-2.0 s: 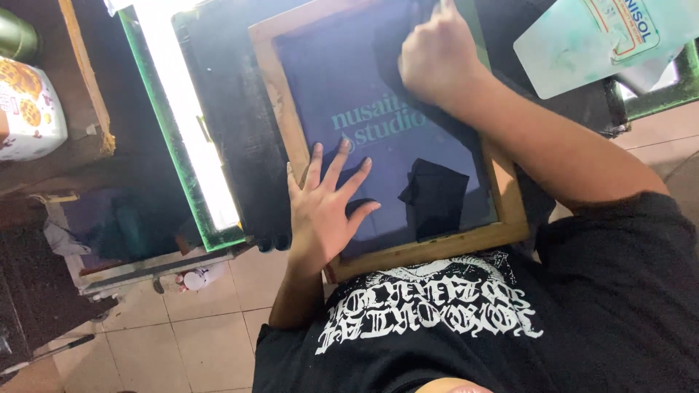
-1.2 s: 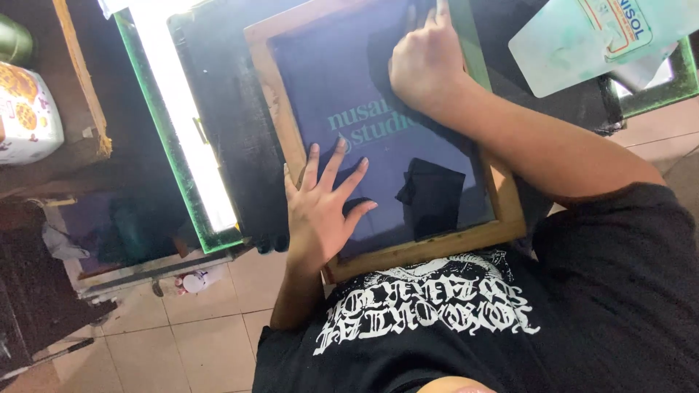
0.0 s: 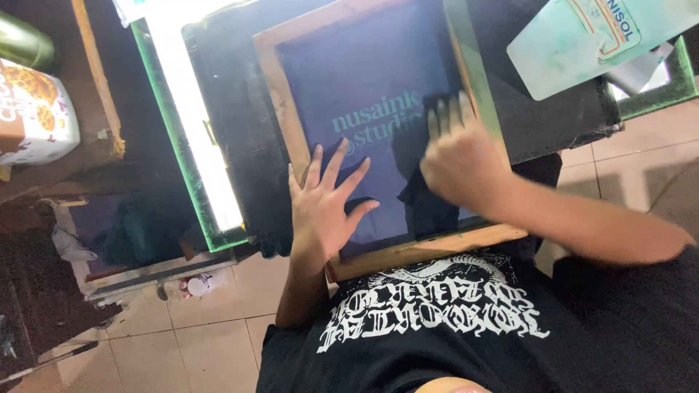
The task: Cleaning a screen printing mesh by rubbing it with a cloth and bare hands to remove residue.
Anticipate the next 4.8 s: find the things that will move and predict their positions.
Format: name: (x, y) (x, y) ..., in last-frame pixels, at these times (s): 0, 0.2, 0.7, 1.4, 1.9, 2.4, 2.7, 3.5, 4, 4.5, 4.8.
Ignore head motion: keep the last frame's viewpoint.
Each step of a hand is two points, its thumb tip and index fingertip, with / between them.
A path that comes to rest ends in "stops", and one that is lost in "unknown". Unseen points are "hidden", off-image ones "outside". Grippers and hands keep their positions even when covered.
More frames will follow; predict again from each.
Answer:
small black wiping cloth: (442, 109) (449, 136) (438, 155) (446, 152) (419, 111) (419, 112) (436, 128) (431, 84) (419, 16) (434, 114) (422, 67)
folded black cloth: (429, 207) (429, 207) (429, 207) (436, 205) (445, 198) stops
left hand: (378, 202)/(369, 165) (353, 185)/(364, 159) (368, 196)/(364, 157) (430, 161)/(429, 157) (421, 143)/(412, 129) (431, 156)/(430, 109) (450, 167)/(448, 125) (455, 131)/(439, 80) (445, 58)/(427, 7) (445, 152)/(447, 110) (447, 101)/(438, 58)
right hand: (433, 147)/(431, 114) (437, 178)/(442, 150) (457, 170)/(444, 169) (447, 193)/(447, 188) (470, 147)/(464, 135) (471, 152)/(472, 89) (473, 148)/(466, 94) (474, 135)/(470, 75) (470, 145)/(464, 77) (472, 136)/(483, 58) (472, 140)/(475, 64)

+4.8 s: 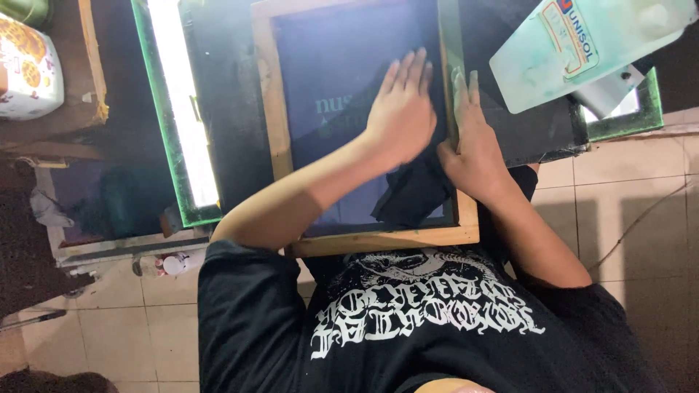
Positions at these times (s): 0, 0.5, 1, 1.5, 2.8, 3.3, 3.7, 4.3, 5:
small black wiping cloth: (412, 71) (415, 65) (417, 38) (415, 96) (411, 116) (408, 95) (403, 69) (414, 91) (394, 45)
left hand: (433, 107)/(428, 64) (430, 99)/(433, 58) (426, 82)/(429, 33) (427, 136)/(427, 94) (408, 149)/(423, 116) (407, 126)/(420, 97) (413, 98)/(420, 64) (422, 122)/(425, 97) (415, 60)/(419, 23)
right hand: (450, 146)/(459, 73) (450, 145)/(455, 72) (450, 146)/(451, 72) (443, 141)/(450, 80) (447, 146)/(446, 78) (446, 147)/(444, 76) stops

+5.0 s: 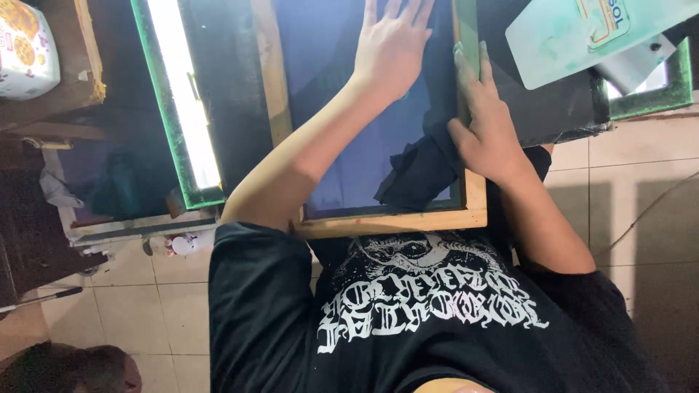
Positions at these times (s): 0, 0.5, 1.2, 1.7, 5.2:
small black wiping cloth: (404, 15) (414, 68) (436, 123) (415, 4) (377, 53)
left hand: (426, 32)/outside (429, 102)/(439, 63) (422, 157)/(447, 130) (435, 24)/outside (382, 78)/(408, 51)
right hand: (463, 121)/(455, 49) (466, 127)/(460, 54) (468, 125)/(460, 57) (466, 128)/(458, 56) (461, 136)/(464, 56)

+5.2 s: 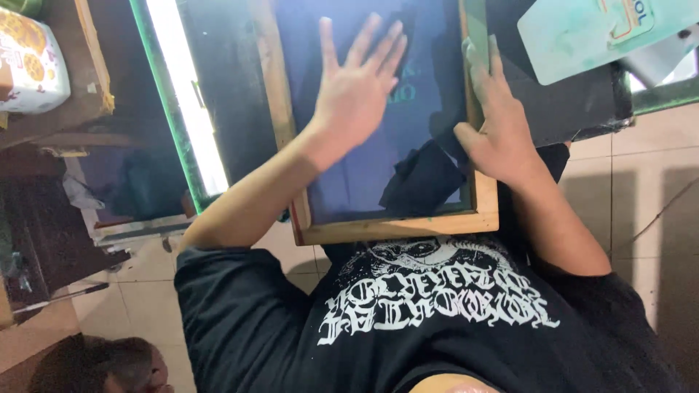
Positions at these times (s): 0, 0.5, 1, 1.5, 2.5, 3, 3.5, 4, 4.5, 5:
small black wiping cloth: (377, 46) (377, 39) (387, 49) (406, 51) (435, 85) (415, 51) (403, 101) (415, 99) (422, 90) (438, 27)
left hand: (383, 71)/(409, 42) (395, 83)/(414, 43) (398, 92)/(418, 54) (406, 91)/(427, 48) (432, 123)/(441, 95) (425, 81)/(439, 42) (407, 147)/(412, 110) (395, 147)/(399, 122) (319, 151)/(305, 121) (298, 154)/(276, 110)
right hand: (466, 128)/(467, 44) (468, 125)/(471, 41) (464, 119)/(465, 37) (466, 121)/(467, 38) (466, 130)/(468, 46) (468, 128)/(470, 43) (467, 127)/(465, 42) (465, 106)/(461, 64) (401, 125)/(409, 92) (444, 56)/(435, 31)

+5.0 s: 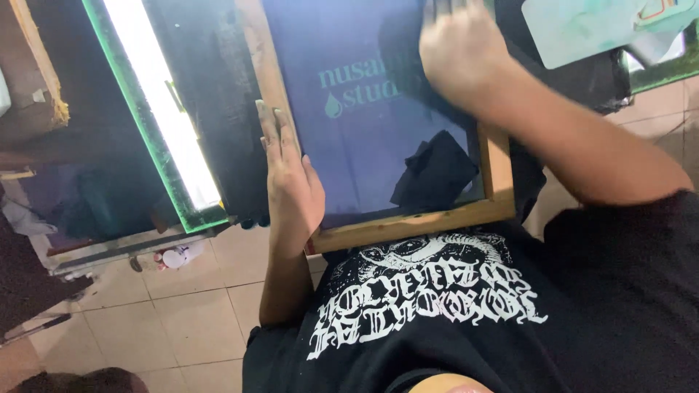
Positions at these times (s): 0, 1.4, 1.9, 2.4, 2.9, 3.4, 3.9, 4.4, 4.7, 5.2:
small black wiping cloth: (437, 15) (442, 17) (451, 59) (432, 100) (440, 38) (448, 44) (456, 50) (459, 119) (463, 132) (454, 126)
right hand: (443, 46)/(432, 19) (459, 107)/(450, 99) (447, 103)/(437, 83) (425, 141)/(419, 109) (441, 77)/(438, 67) (443, 52)/(439, 58) (457, 78)/(458, 75) (457, 139)/(442, 131) (479, 128)/(467, 115) (552, 83)/(446, 82)

